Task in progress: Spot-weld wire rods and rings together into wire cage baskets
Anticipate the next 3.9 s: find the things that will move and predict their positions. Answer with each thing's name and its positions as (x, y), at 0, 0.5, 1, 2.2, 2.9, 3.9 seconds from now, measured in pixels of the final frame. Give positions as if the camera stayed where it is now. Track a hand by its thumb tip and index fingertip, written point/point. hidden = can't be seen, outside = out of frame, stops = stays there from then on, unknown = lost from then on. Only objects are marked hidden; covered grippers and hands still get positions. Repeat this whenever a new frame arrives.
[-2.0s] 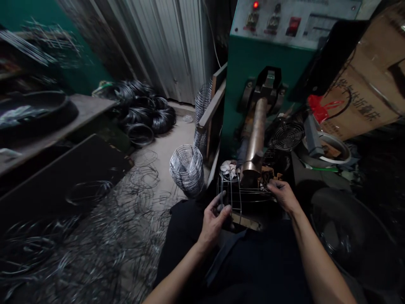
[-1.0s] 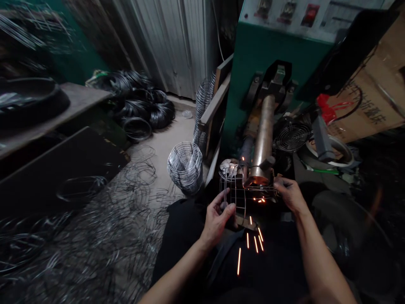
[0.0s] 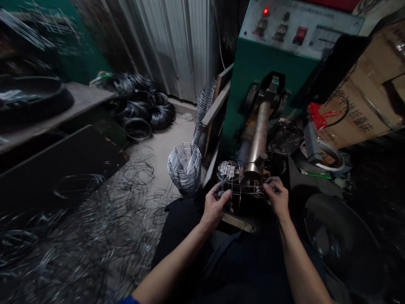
wire cage basket with handle: (239, 189) (241, 187) (245, 264) (239, 261) (239, 255) (241, 258)
left hand: (231, 191)/(226, 180) (232, 188)/(228, 178) (221, 259)/(221, 258) (229, 194)/(227, 196) (226, 188)/(226, 193) (227, 188)/(227, 194)
right hand: (264, 184)/(269, 193) (264, 182)/(269, 191) (272, 222)/(267, 224) (251, 198)/(247, 193) (252, 192)/(248, 188) (252, 190)/(249, 189)

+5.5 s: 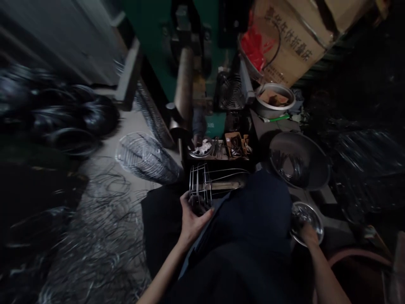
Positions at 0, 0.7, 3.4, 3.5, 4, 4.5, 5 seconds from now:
wire cage basket with handle: (208, 186) (182, 182) (206, 211) (211, 213) (194, 192) (185, 179) (175, 172)
left hand: (212, 207)/(193, 192) (188, 204)/(166, 192) (196, 242)/(201, 224) (205, 244)/(206, 236) (188, 200)/(185, 197) (178, 187)/(176, 184) (168, 180)/(165, 177)
right hand: (296, 220)/(298, 228) (207, 171)/(199, 169) (304, 203)/(309, 208) (300, 191)/(304, 193) (221, 186)/(215, 184) (212, 175)/(203, 172) (204, 165)/(193, 164)

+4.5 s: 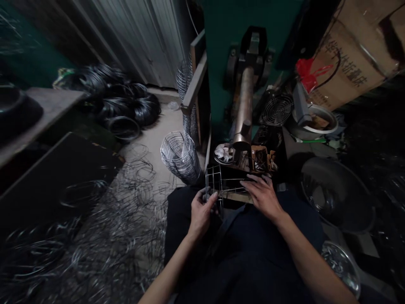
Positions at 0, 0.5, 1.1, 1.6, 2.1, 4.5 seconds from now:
wire cage basket with handle: (221, 186) (217, 178) (212, 174) (212, 172) (210, 163) hidden
left hand: (217, 193)/(211, 188) (210, 184)/(204, 180) (207, 179)/(199, 175) (207, 176)/(201, 174) (206, 167)/(202, 166) unknown
right hand: (248, 189)/(240, 184) (245, 177)/(236, 174) (243, 170)/(232, 167) (244, 167)/(241, 166) (244, 159)/(241, 160) unknown

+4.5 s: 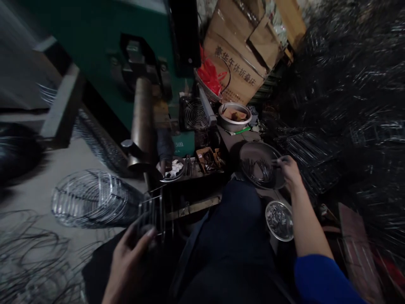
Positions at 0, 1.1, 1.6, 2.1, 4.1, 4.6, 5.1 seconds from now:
wire cage basket: hidden (149, 211) (149, 197) (148, 191) (140, 209) (120, 237) (146, 212)
U-shaped wire handle: hidden (177, 191) (178, 185) (178, 179) (176, 195) (175, 198) (173, 201)

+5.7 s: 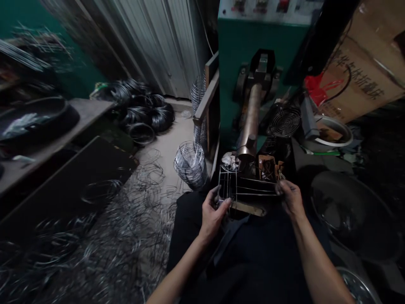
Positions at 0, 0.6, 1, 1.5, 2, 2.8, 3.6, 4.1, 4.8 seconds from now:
wire cage basket: (229, 187) (232, 185) (231, 183) (232, 181) (233, 177) (218, 227) (231, 184) (231, 182) (234, 180)
U-shaped wire handle: (258, 187) (257, 186) (257, 182) (257, 178) (257, 177) (251, 226) (255, 183) (253, 179) (255, 175)
left hand: (229, 199)/(221, 187) (232, 197)/(223, 185) (232, 193)/(223, 182) (233, 189)/(224, 179) (233, 185)/(226, 177) (215, 230)/(213, 206) (230, 195)/(225, 183) (230, 187)/(225, 176) (232, 182)/(228, 173)
right hand: (278, 182)/(281, 194) (274, 180)/(280, 190) (274, 175)/(280, 186) (274, 172)/(278, 183) (274, 170)/(279, 181) (262, 215)/(261, 213) (267, 179)/(277, 185) (263, 171)/(275, 178) (265, 168)/(275, 174)

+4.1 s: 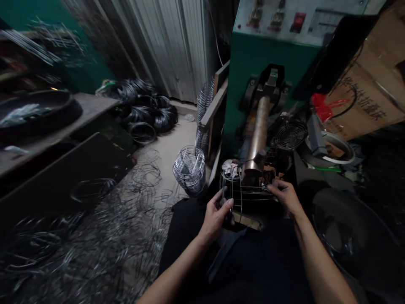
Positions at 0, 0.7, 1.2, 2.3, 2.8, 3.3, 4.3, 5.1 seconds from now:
wire cage basket: (233, 194) (235, 192) (235, 193) (236, 183) (239, 241) (239, 286) (242, 284) (245, 280)
U-shaped wire handle: (256, 193) (258, 189) (258, 190) (257, 180) (274, 219) (251, 221) (245, 205) (247, 202)
left hand: (233, 200)/(226, 187) (235, 195)/(229, 184) (233, 197)/(228, 187) (236, 184)/(231, 176) (228, 236)/(232, 239) (239, 218)/(242, 214) (230, 190)/(227, 197) (229, 187)/(225, 195)
right hand: (267, 185)/(279, 194) (269, 182)/(279, 189) (271, 191)/(275, 197) (265, 179)/(272, 187) (290, 213)/(283, 209) (266, 224)/(260, 215) (255, 192)/(248, 189) (254, 189)/(247, 186)

